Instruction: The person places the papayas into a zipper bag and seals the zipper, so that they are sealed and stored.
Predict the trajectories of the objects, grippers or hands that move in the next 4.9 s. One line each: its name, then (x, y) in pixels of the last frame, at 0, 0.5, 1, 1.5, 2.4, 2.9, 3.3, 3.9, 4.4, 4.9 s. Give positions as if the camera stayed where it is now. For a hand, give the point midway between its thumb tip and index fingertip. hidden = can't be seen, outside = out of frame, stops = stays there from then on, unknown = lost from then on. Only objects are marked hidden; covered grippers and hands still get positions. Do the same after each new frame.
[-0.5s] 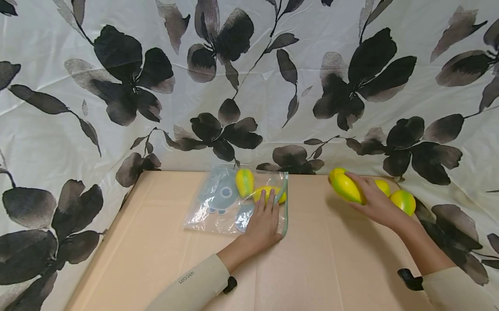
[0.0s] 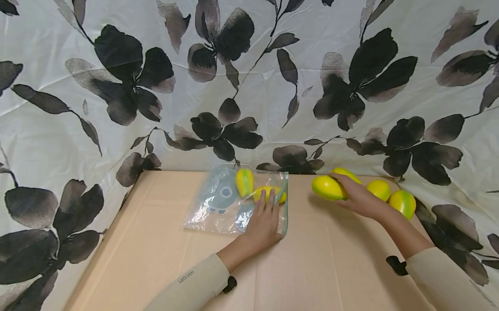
yellow-green papaya: (328, 187) (310, 195) (302, 199) (296, 198) (280, 193) (272, 186) (268, 183) stops
right hand: (333, 189) (315, 196) (308, 199) (301, 198) (287, 198) (286, 193) (284, 188) (294, 189) (319, 183) (339, 174)

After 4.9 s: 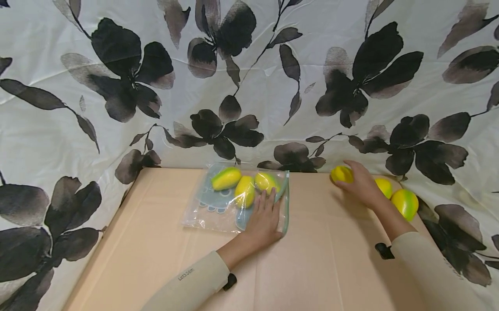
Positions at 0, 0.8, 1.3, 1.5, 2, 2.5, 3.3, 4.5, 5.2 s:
yellow-green papaya: (343, 176) (342, 177) (341, 178) (341, 178) (341, 177) (340, 178) (316, 192) (289, 196) (281, 202)
right hand: (341, 172) (347, 177) (346, 179) (346, 178) (345, 178) (344, 180) (320, 193) (291, 197) (288, 201)

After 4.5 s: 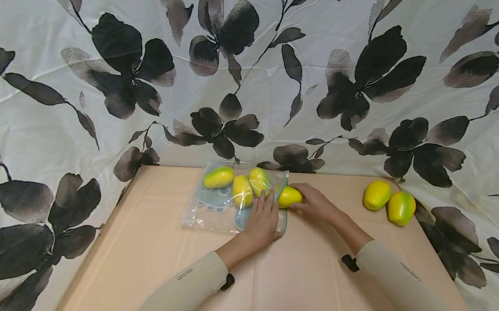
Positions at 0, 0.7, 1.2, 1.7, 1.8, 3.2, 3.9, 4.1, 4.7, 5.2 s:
yellow-green papaya: (288, 197) (280, 202) (275, 206) (269, 207) (269, 207) (265, 209) stops
yellow-green papaya: (377, 195) (377, 195) (377, 195) (377, 195) (377, 195) (377, 195) (375, 192) (372, 189) (367, 190) (361, 188)
right hand: (290, 197) (287, 202) (283, 207) (278, 212) (278, 212) (356, 185) (371, 190) (366, 190) (363, 190) (358, 187)

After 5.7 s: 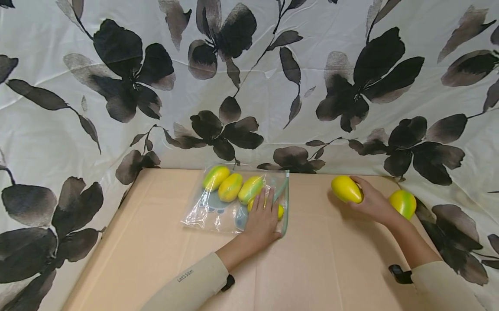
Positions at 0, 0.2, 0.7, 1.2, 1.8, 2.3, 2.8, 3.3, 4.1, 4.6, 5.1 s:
yellow-green papaya: (347, 190) (339, 192) (320, 198) (305, 207) (297, 209) (288, 209) (282, 207) (278, 209) (274, 212) (270, 208) (275, 210)
right hand: (350, 190) (343, 193) (325, 199) (309, 206) (303, 208) (293, 208) (289, 207) (288, 210) (283, 214) (281, 210) (286, 212)

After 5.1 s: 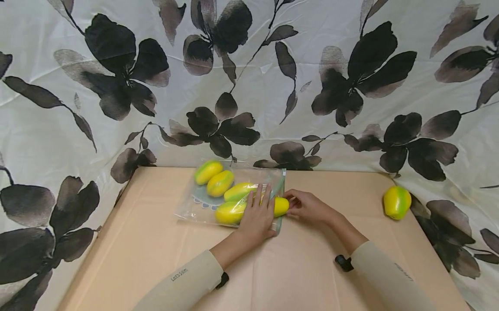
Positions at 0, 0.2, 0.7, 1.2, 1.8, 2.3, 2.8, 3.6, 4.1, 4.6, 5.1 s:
yellow-green papaya: (273, 206) (275, 208) (270, 208) (266, 203) (264, 201) stops
yellow-green papaya: (397, 202) (397, 202) (397, 202) (397, 202) (397, 202) (397, 202) (397, 202) (397, 202) (396, 199) (393, 198) (376, 195)
right hand: (283, 208) (284, 209) (278, 210) (278, 204) (280, 200) (297, 194) (335, 188) (392, 188) (401, 201) (401, 200) (381, 195)

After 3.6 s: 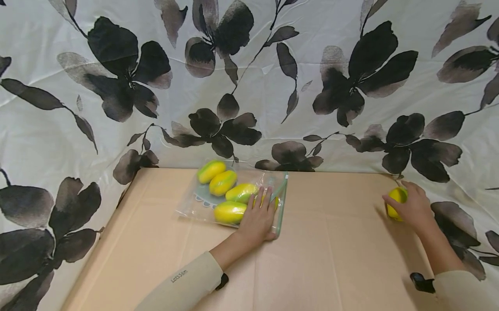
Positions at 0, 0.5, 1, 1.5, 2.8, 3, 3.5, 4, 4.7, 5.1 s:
yellow-green papaya: (397, 203) (399, 200) (396, 199) (378, 195) (305, 200) (298, 202) (288, 200) (282, 194) (275, 185) (272, 182)
right hand: (395, 188) (404, 202) (404, 201) (384, 196) (309, 201) (301, 202) (289, 202) (286, 197) (282, 190) (282, 190)

